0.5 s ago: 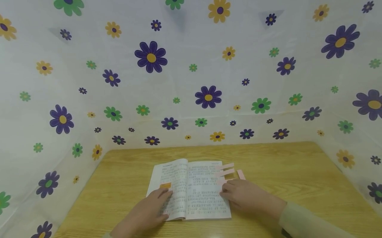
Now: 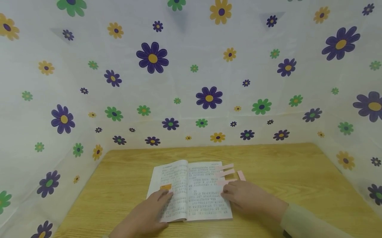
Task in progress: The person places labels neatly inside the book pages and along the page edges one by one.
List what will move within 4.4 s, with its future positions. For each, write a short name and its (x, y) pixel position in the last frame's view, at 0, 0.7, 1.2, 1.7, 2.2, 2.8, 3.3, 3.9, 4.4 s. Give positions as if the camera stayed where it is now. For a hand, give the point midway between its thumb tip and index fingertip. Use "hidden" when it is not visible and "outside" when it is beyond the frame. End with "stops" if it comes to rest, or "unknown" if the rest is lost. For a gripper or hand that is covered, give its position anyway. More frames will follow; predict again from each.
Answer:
yellow paperback book: (189, 191) (189, 191) (189, 191) (189, 190) (189, 190) (191, 188) (193, 187) (198, 187) (205, 188)
left hand: (167, 202) (164, 202) (159, 202) (159, 201) (160, 197) (160, 193) (165, 192) (176, 188) (185, 186)
right hand: (216, 193) (218, 194) (218, 194) (219, 194) (224, 193) (227, 191) (228, 187) (232, 183) (234, 180)

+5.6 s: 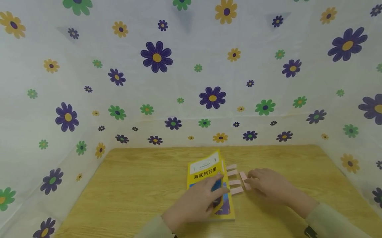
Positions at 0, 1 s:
left hand: (215, 192) (207, 207)

